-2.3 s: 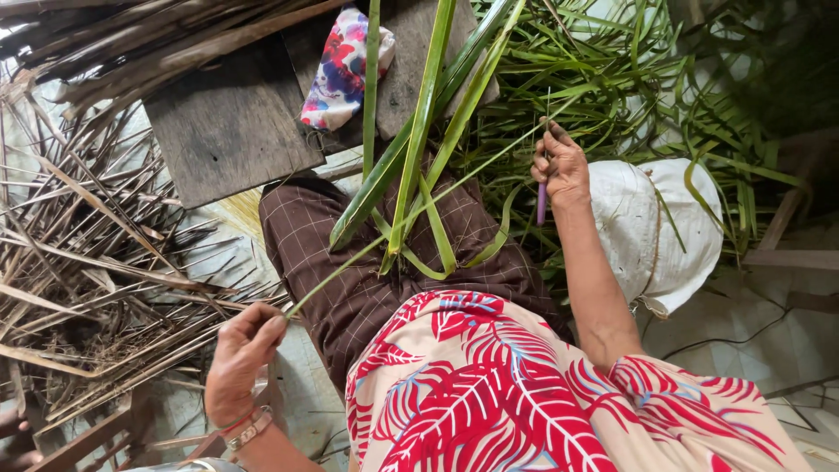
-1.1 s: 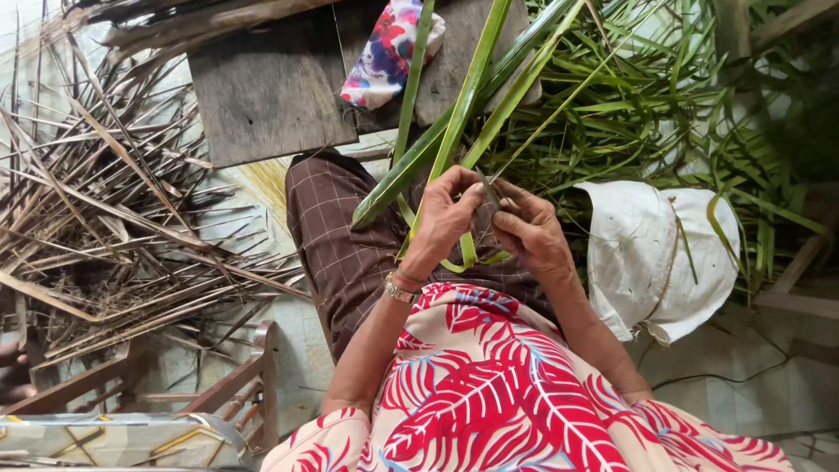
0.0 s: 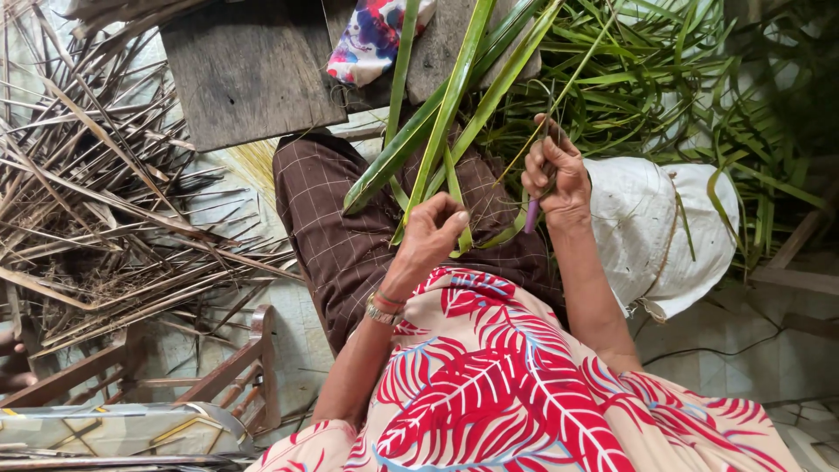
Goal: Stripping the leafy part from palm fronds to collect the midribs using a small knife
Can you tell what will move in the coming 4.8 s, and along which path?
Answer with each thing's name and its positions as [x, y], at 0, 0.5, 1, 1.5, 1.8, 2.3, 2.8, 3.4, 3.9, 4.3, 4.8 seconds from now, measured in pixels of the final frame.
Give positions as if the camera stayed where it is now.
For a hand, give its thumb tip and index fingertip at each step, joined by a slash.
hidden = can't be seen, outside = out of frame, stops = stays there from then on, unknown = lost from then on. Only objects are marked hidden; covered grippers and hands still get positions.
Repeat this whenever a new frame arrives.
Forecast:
small purple-handled knife: [540, 177] [553, 166] [560, 162] [588, 152] [619, 124] [612, 132] [499, 215] [508, 193] [496, 206] [526, 170] [501, 195]
thin palm midrib: [564, 92] [545, 133] [501, 161] [442, 193] [201, 131] [240, 73] [346, 233] [363, 270] [372, 269] [376, 271] [374, 284]
left hand: [463, 216]/[465, 219] [398, 256]/[397, 261] [331, 278]/[331, 284] [262, 304]/[261, 305] [214, 280]/[219, 276] [361, 160]/[356, 154] [471, 185]/[464, 175] [454, 193]/[460, 195] [458, 199]/[464, 203] [455, 211]/[461, 214] [463, 187]/[465, 183]
right hand: [550, 137]/[543, 117] [565, 130]/[563, 112] [575, 124]/[573, 107] [613, 105]/[609, 92] [613, 96]/[627, 82] [596, 135]/[600, 121] [498, 182]/[488, 161] [501, 184]/[495, 163] [489, 197]/[486, 183] [517, 157]/[516, 138] [496, 197]/[494, 171]

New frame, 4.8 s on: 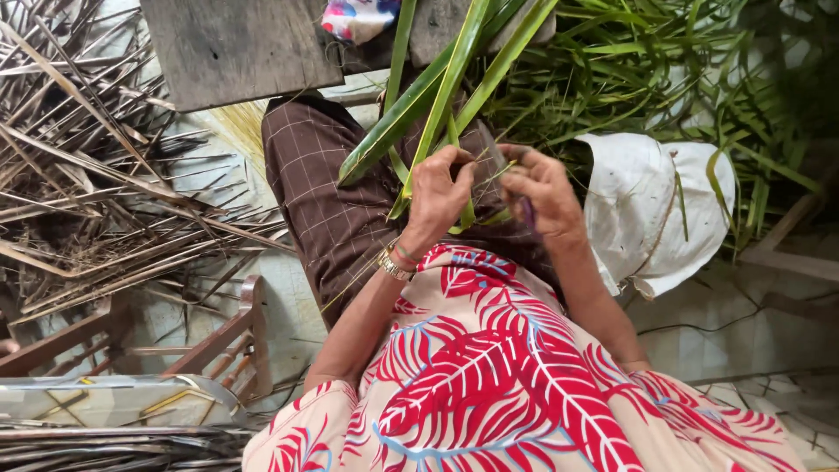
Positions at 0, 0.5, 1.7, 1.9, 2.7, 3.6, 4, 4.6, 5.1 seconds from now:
small purple-handled knife: [509, 177] [526, 169] [588, 179] [583, 178] [587, 165] [510, 184] [514, 187] [509, 188] [503, 192]
thin palm midrib: [374, 262] [395, 254] [147, 241] hidden hidden hidden hidden hidden hidden
light green palm leaflet: [460, 59] [460, 59] [460, 59] [460, 59] [460, 59] [490, 44] [493, 46] [497, 48] [508, 56]
left hand: [472, 166]/[474, 162] [479, 174]/[484, 171] [126, 233]/[127, 225] [197, 229]/[194, 225] [271, 191]/[267, 183] [440, 156]/[437, 152] [457, 167]/[442, 157] [434, 153]/[444, 145] [444, 161]/[451, 162]
right hand: [504, 178]/[503, 151] [519, 166]/[518, 149] [583, 151]/[583, 151] [576, 153]/[574, 154] [579, 146]/[585, 141] [485, 192]/[488, 172] [488, 188]/[490, 171] [486, 193]/[489, 175] [489, 201]/[490, 186]

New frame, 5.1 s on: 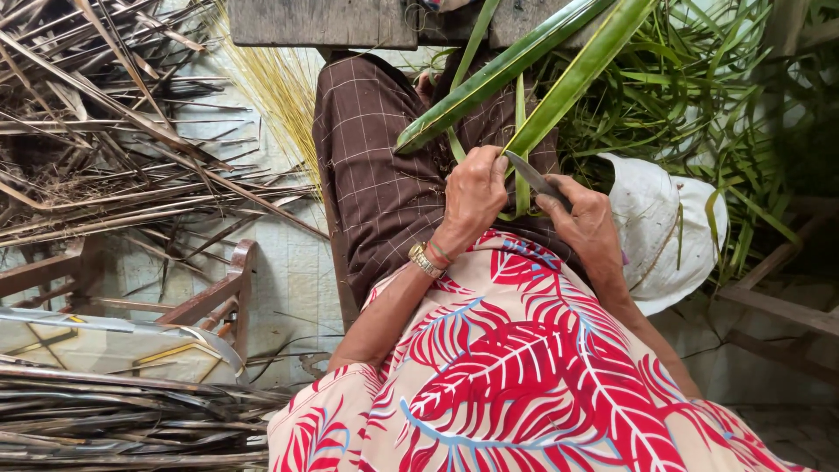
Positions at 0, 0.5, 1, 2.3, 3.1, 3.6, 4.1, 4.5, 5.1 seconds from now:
small purple-handled knife: [554, 195] [556, 195] [563, 148] [626, 208] [598, 170] [692, 77] [597, 178] [574, 193] [581, 177]
light green palm leaflet: [593, 59] [594, 60] [647, 58] [760, 81] [743, 99] [705, 69] [665, 58] stops
left hand: [500, 154]/[504, 156] [508, 160]/[506, 155] [511, 166]/[497, 175] [618, 146]/[617, 146] [634, 145]/[633, 139] [660, 165]/[667, 160] [577, 143]/[582, 151] [568, 153]/[575, 160] [545, 170]/[549, 181]
right hand: [539, 202]/[540, 187] [542, 202]/[540, 193] [563, 155]/[560, 148] [629, 173]/[618, 160] [586, 148]/[586, 151] [681, 55]/[687, 74] [593, 175]/[593, 151] [571, 181]/[575, 155] [592, 146]/[597, 127]

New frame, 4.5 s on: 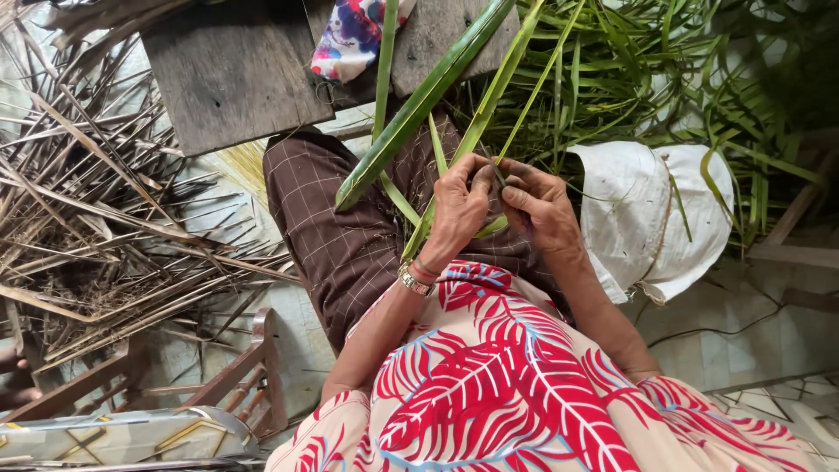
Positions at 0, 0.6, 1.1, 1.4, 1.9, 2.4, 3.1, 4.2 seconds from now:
small purple-handled knife: [511, 199] [522, 179] [531, 161] [535, 151] [529, 144] [560, 121] [623, 123] [487, 184]
light green palm leaflet: [553, 55] [559, 49] [546, 96] [526, 112] [498, 129] [473, 151] [417, 190] [553, 48]
left hand: [488, 167]/[496, 171] [476, 187]/[483, 195] [424, 238]/[428, 247] [378, 260]/[386, 269] [334, 275]/[340, 282] [278, 300]/[284, 304] [190, 329]/[196, 326] [468, 162]/[472, 164]
right hand: [504, 189]/[500, 164] [523, 148]/[521, 129] [535, 129]/[535, 115] [540, 119]/[541, 108] [531, 114]/[531, 102] [567, 95]/[565, 82] [647, 77]/[647, 69] [482, 184]/[481, 155]

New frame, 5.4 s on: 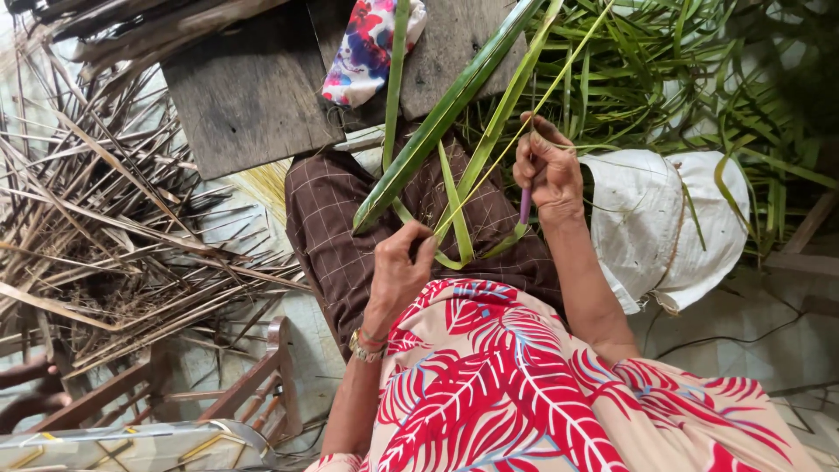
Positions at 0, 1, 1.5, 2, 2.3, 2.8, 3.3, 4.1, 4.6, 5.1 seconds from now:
small purple-handled knife: [528, 160] [569, 129] [592, 123] [555, 140] [499, 204] [509, 182] [512, 179] [574, 142] [511, 215] [544, 187]
light green palm leaflet: [537, 108] [477, 167] [306, 227] [331, 233] [367, 189] [429, 231] [444, 241] [386, 300] [390, 290] [393, 283]
left hand: [435, 242]/[438, 242] [276, 327]/[278, 321] [184, 356]/[184, 350] [315, 213]/[300, 215] [466, 169]/[458, 163] [460, 194]/[447, 180] [469, 207]/[476, 211] [447, 226]/[448, 233] [466, 204]/[468, 205] [448, 211]/[453, 217]
right hand: [534, 133]/[531, 114] [576, 104]/[574, 92] [609, 93]/[608, 87] [548, 131]/[550, 116] [487, 186]/[475, 158] [507, 164]/[498, 150] [507, 164]/[502, 152] [576, 115]/[577, 116] [496, 189]/[489, 174] [531, 149]/[523, 141]

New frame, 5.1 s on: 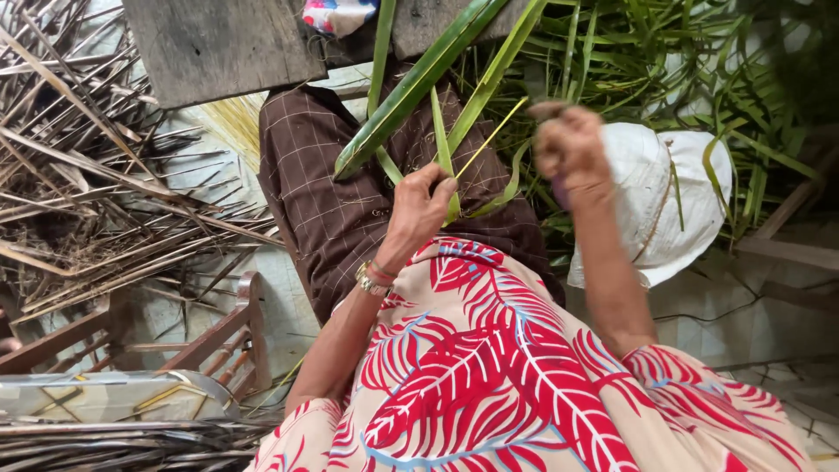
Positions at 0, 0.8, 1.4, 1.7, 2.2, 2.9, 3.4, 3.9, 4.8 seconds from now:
small purple-handled knife: [553, 164] [597, 122] [613, 170] [614, 151] [625, 161] [581, 178] [523, 181] [512, 198] [517, 160]
light green palm leaflet: [387, 256] [345, 279] [71, 253] hidden hidden hidden hidden hidden hidden
narrow green palm leaflet: [486, 87] [486, 87] [486, 87] [486, 87] [486, 87] [486, 87] [521, 64] [598, 52] [579, 56]
left hand: [451, 183]/[455, 189] [417, 205]/[418, 208] [39, 256]/[56, 242] [161, 254]/[144, 249] [285, 252]/[283, 246] [406, 160]/[395, 151] [436, 193]/[432, 192] [451, 175]/[453, 174] [464, 172]/[462, 176]
right hand: [544, 121]/[536, 111] [608, 84]/[614, 88] [612, 135]/[610, 137] [613, 125]/[608, 128] [611, 130]/[615, 130] [574, 153]/[569, 142] [516, 174]/[514, 156] [502, 213]/[502, 194] [513, 168]/[513, 158]

